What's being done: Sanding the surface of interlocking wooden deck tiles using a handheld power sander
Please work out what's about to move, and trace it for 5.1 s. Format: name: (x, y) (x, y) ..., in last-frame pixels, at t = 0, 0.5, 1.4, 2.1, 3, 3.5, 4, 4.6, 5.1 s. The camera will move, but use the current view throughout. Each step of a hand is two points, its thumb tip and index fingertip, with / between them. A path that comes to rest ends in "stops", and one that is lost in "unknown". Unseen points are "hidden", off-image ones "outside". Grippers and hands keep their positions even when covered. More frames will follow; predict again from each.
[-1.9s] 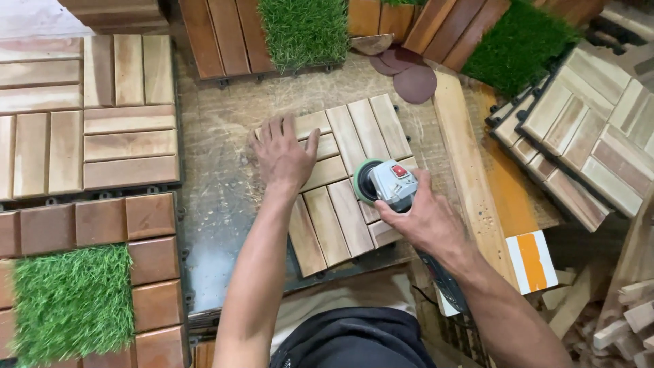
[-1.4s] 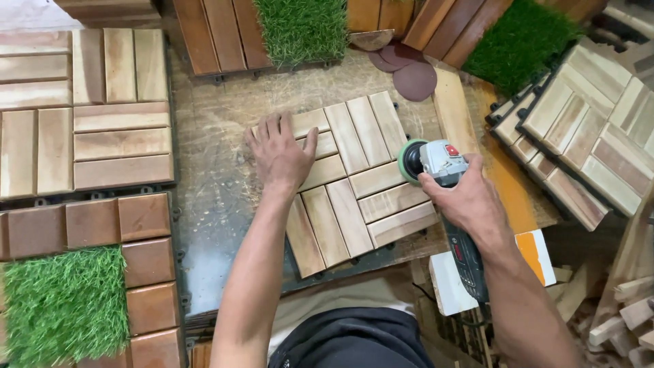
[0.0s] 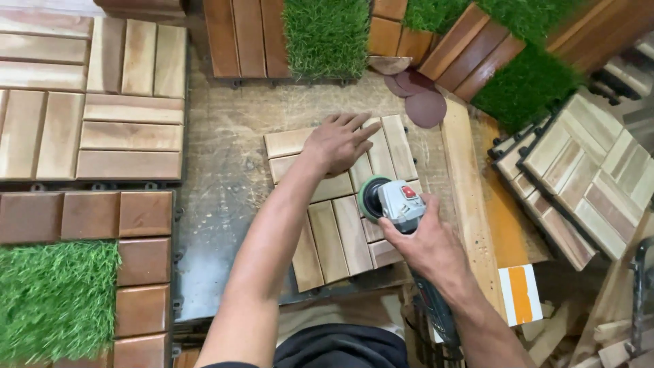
handheld power sander with green pad: (407, 218) (437, 214) (444, 229) (457, 232) (460, 234) (413, 251) (462, 246) (449, 240) (401, 241)
left hand: (372, 143)/(378, 128) (362, 141)/(364, 120) (352, 144)/(343, 122) stops
right hand: (380, 220)/(420, 201) (408, 211)/(443, 181) (418, 228)/(443, 193) (431, 230)/(459, 197) (438, 227)/(464, 197) (389, 254)/(411, 211) (441, 239)/(467, 209) (427, 242)/(449, 210) (378, 243)/(399, 202)

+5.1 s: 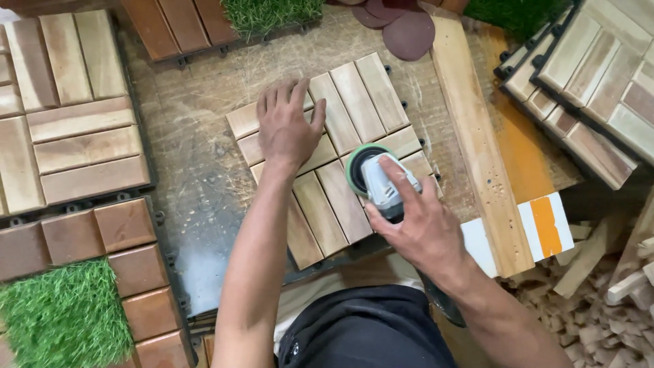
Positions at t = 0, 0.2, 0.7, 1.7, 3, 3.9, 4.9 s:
handheld power sander with green pad: (392, 204) (401, 198) (426, 191) (403, 237) (439, 188) (420, 198) (397, 220)
left hand: (324, 102)/(307, 81) (322, 103)/(307, 81) (322, 102)/(306, 80) (321, 102)/(306, 82) (321, 100)/(305, 80) (320, 100)/(304, 80) (335, 176)/(325, 140)
right hand: (368, 211)/(384, 161) (381, 204)/(395, 154) (405, 196)/(428, 151) (379, 249)/(398, 193) (414, 191)/(444, 142) (393, 202)/(419, 149) (372, 230)/(390, 172)

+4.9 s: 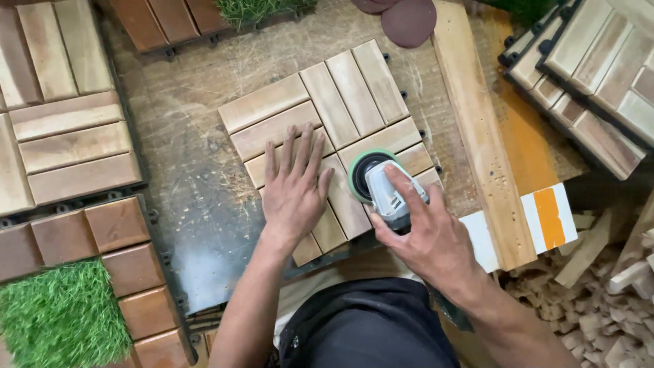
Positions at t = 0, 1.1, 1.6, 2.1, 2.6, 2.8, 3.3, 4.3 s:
handheld power sander with green pad: (399, 215) (430, 169) (417, 231) (459, 160) (403, 207) (443, 162) (413, 203) (429, 160)
left hand: (334, 169)/(323, 133) (328, 181)/(312, 144) (364, 132)/(351, 90) (357, 128)/(346, 92) (352, 243)/(328, 208) (352, 241)/(328, 206) (371, 237)/(331, 187) (354, 214)/(344, 173)
right hand: (372, 225)/(390, 165) (404, 172)/(432, 123) (388, 242)/(410, 182) (433, 159)/(459, 111) (379, 219)/(392, 156) (416, 164)/(439, 114) (387, 215)/(400, 151) (402, 164)/(420, 112)

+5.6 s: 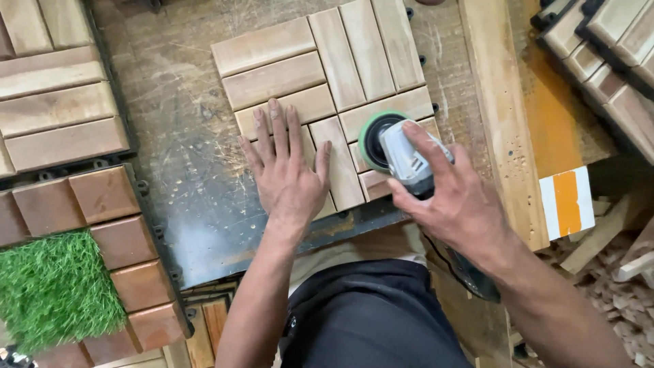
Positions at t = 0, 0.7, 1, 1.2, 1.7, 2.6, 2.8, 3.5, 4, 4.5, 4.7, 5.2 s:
handheld power sander with green pad: (418, 179) (468, 144) (433, 151) (444, 115) (469, 158) (489, 162) (473, 205) (487, 198) (439, 202) (456, 203) (485, 204) (487, 196)
light wooden slatted deck tile: (336, 113) (338, 112) (337, 112) (337, 111) (336, 112) (338, 112) (339, 113) (337, 114) (339, 113) (324, 130) (326, 131) (340, 121)
left hand: (331, 142)/(291, 106) (380, 154)/(314, 75) (364, 127)/(322, 81) (340, 115)/(309, 77) (339, 115)/(307, 77) (343, 121)/(307, 77) (372, 195)/(339, 132) (338, 201)/(295, 144) (320, 74)/(257, 18) (261, 111)/(206, 131) (262, 146)/(223, 166) (306, 184)/(286, 143)
right hand: (390, 191)/(409, 120) (437, 143)/(471, 86) (402, 157)/(429, 95) (413, 115)/(446, 55) (436, 163)/(470, 104) (459, 159)/(492, 103) (441, 211)/(473, 148) (453, 198)/(488, 141) (411, 211)/(433, 145) (424, 206)/(448, 142) (449, 205)/(481, 137) (454, 197)/(482, 132)

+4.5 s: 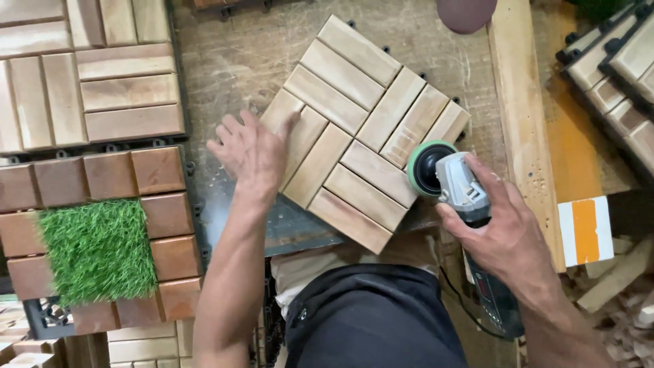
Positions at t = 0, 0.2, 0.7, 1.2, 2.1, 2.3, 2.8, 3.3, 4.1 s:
handheld power sander with green pad: (472, 210) (500, 212) (502, 205) (484, 151) (474, 125) (495, 116) (417, 147) (495, 115) (494, 109)
light wooden slatted deck tile: (354, 137) (355, 138) (370, 128) stops
left hand: (300, 113)/(249, 127) (297, 145)/(259, 160) (332, 183)/(320, 143) (375, 99)/(346, 58) (350, 82)/(330, 50) (352, 83)/(330, 49) (343, 81)/(332, 48) (345, 81)/(333, 49) (349, 76)/(331, 55)
right hand: (442, 209)/(469, 155) (465, 209)/(500, 151) (471, 203)/(501, 148) (453, 152)/(487, 103) (441, 130)/(474, 80) (461, 118)/(498, 67) (393, 159)/(413, 101) (460, 116)/(499, 63) (461, 111)/(502, 56)

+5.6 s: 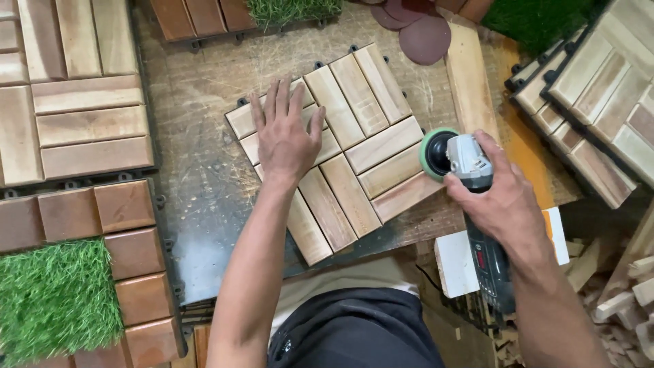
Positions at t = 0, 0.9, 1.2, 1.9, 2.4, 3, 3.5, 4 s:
handheld power sander with green pad: (475, 179) (483, 196) (424, 236) (467, 202) (444, 172) (389, 174) (458, 151) (400, 184)
right hand: (450, 178)/(478, 133) (458, 197)/(487, 149) (398, 251)/(421, 191) (440, 200)/(472, 151) (417, 173)/(447, 128) (371, 182)/(386, 130) (432, 151)/(460, 107) (388, 213)/(377, 189)

